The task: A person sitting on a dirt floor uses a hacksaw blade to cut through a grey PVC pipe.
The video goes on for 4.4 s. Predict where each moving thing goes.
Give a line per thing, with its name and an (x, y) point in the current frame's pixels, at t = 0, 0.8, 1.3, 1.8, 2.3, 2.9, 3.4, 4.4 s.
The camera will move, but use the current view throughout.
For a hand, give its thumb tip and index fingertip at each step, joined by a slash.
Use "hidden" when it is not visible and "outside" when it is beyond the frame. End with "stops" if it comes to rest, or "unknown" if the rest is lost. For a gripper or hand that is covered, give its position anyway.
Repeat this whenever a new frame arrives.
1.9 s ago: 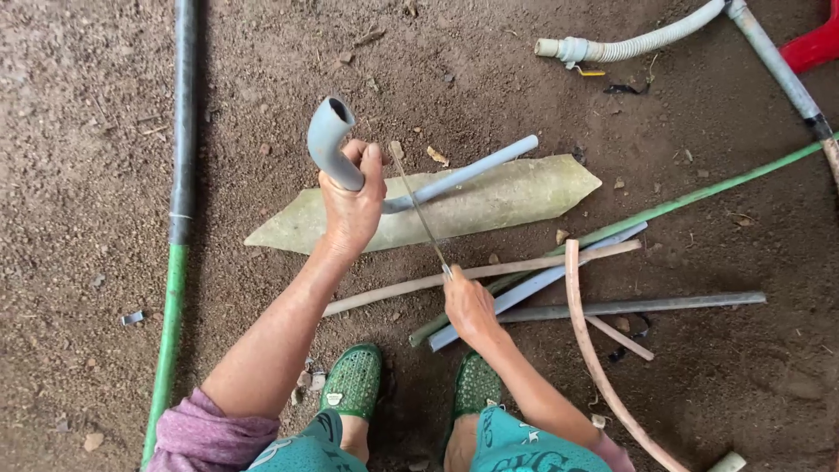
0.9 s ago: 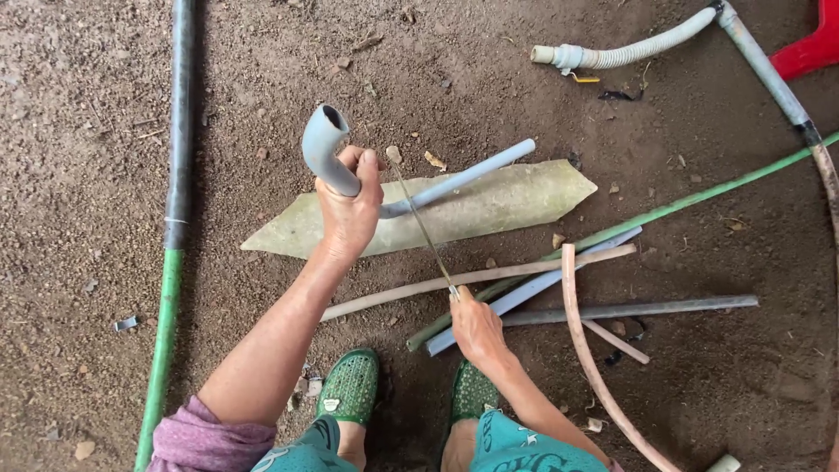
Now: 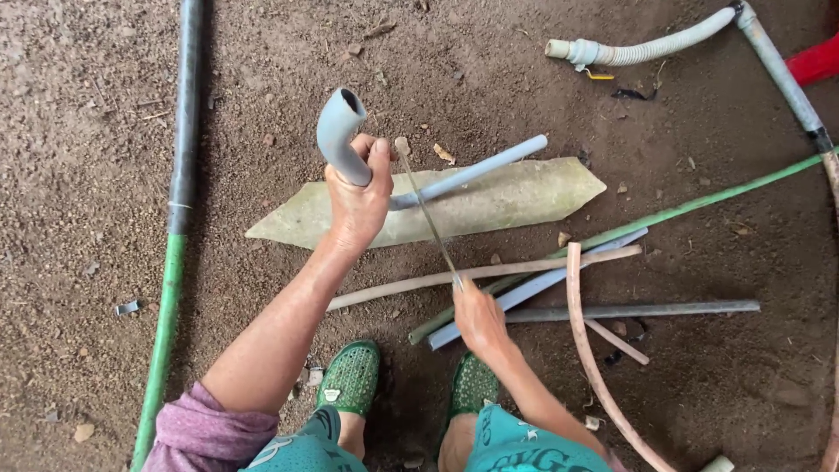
hacksaw blade with taped handle: (427, 216) (431, 222) (429, 214) (423, 198) (420, 194) (426, 201) (432, 214) (432, 215)
right hand: (454, 283)/(456, 293) (455, 287)/(456, 300) (451, 280)/(452, 288) (450, 267)/(450, 277) (448, 264)/(449, 276) (454, 270)/(455, 285) (459, 281)/(459, 295) (457, 279)/(458, 292)

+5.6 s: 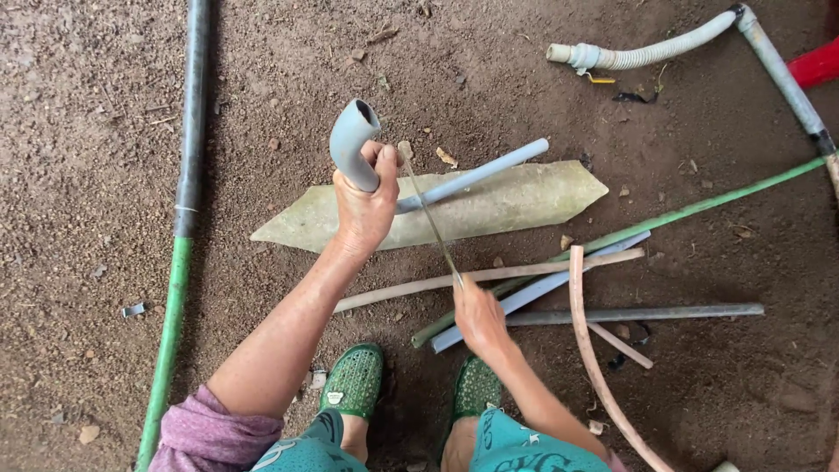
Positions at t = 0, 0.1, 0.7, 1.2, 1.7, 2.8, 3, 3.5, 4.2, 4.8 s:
hacksaw blade with taped handle: (430, 216) (432, 228) (435, 226) (432, 221) (421, 209) (425, 213) (415, 194) (411, 188) (406, 193) (407, 185)
left hand: (387, 150)/(402, 169) (387, 150)/(401, 168) (395, 149)/(405, 170) (386, 141)/(395, 165) (396, 146)/(401, 176) (390, 145)/(403, 166) (393, 145)/(404, 166) (394, 148)/(406, 164) (384, 146)/(398, 169) (371, 141)/(387, 163)
right hand: (456, 284)/(454, 296) (457, 289)/(457, 304) (462, 292)/(464, 292) (466, 289)/(468, 300) (445, 263)/(448, 274) (448, 278)/(449, 283) (440, 259)/(441, 268) (436, 254)/(438, 264) stops

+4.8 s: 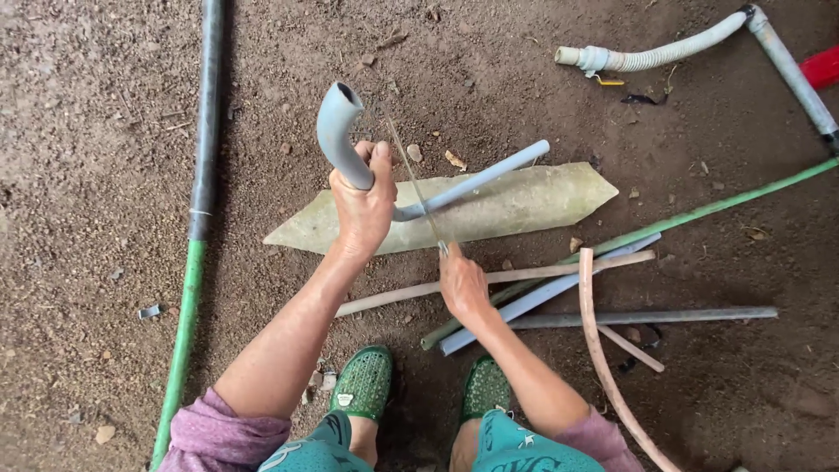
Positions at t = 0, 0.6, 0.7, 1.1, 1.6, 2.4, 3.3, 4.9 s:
bent grey PVC pipe: (405, 212) (401, 213) (402, 214) (399, 214) (402, 257) (408, 215) stops
hacksaw blade with taped handle: (417, 189) (425, 213) (425, 210) (427, 218) (423, 228) (440, 213) (426, 224) (411, 200)
left hand: (379, 146)/(395, 168) (377, 145)/(392, 167) (377, 144)/(392, 167) (376, 144)/(392, 165) (394, 174)/(403, 197) (400, 179)/(409, 189) (394, 188)/(407, 201) (390, 185)/(402, 201)
right hand: (444, 258)/(445, 265) (453, 277)/(452, 283) (451, 275)/(451, 282) (453, 279)/(454, 287) (447, 283)/(449, 292) (468, 282)/(466, 286) (455, 286)/(454, 292) (442, 269)/(443, 274)

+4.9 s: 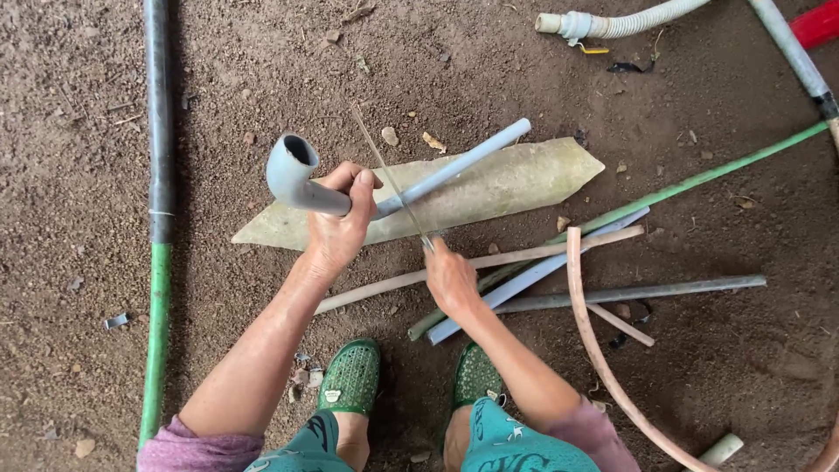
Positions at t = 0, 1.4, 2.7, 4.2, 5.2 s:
bent grey PVC pipe: (385, 207) (392, 194) (373, 197) (375, 196) (363, 200)
left hand: (364, 172)/(379, 189) (391, 193)/(391, 191) (353, 145)/(368, 167) (354, 145)/(369, 167) (341, 145)/(359, 166)

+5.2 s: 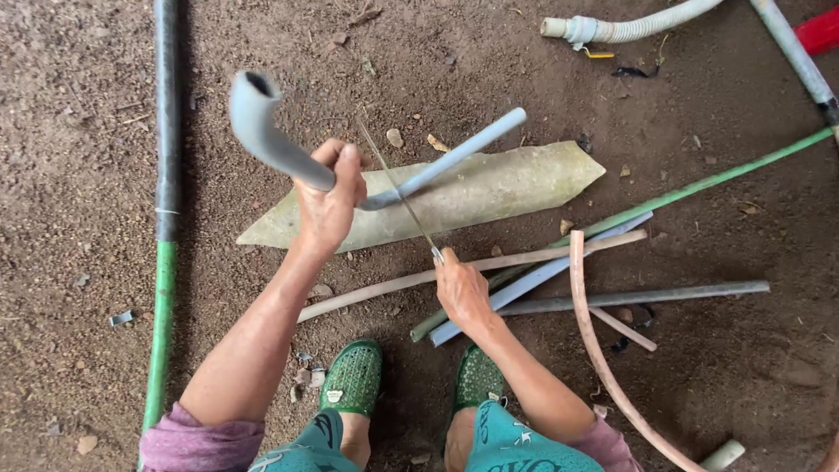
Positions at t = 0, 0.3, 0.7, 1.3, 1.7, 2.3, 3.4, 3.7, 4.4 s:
bent grey PVC pipe: (374, 202) (382, 206) (381, 206) (381, 205) (381, 206) (381, 208) (384, 208) (389, 222) (403, 191)
hacksaw blade with taped handle: (400, 194) (398, 187) (411, 207) (399, 187) (409, 204) (400, 187) (401, 186) (410, 203) (416, 76)
left hand: (353, 147)/(370, 168) (362, 156)/(377, 176) (355, 157)/(373, 177) (354, 156)/(373, 176) (356, 158)/(373, 176) (358, 158)/(374, 178) (366, 162)/(380, 180) (376, 172)/(387, 187) (406, 173)/(407, 175)
right hand: (439, 261)/(440, 269) (433, 253)/(435, 260) (443, 270)/(444, 280) (434, 257)/(436, 259) (441, 265)/(443, 270) (434, 253)/(436, 260) (435, 250)/(435, 257) (439, 267)/(440, 275) (409, 232)/(411, 204)

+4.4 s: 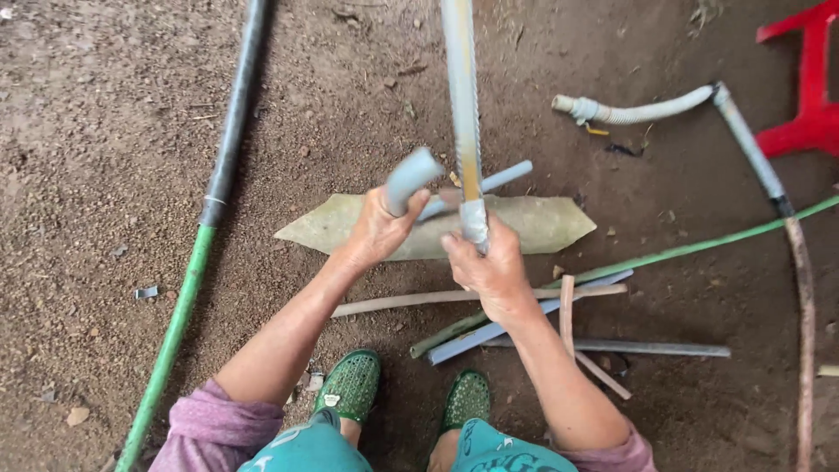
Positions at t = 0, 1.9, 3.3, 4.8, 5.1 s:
bent grey PVC pipe: (427, 210) (444, 148) (537, 256) (442, 218) (432, 228)
hacksaw blade with taped handle: (464, 118) (587, 104) (815, 39) (547, 94) (469, 150)
right hand: (442, 233)/(443, 214) (598, 80)/(580, 63) (708, 148)/(662, 119) (529, 152)/(502, 126) (489, 226)/(474, 243)

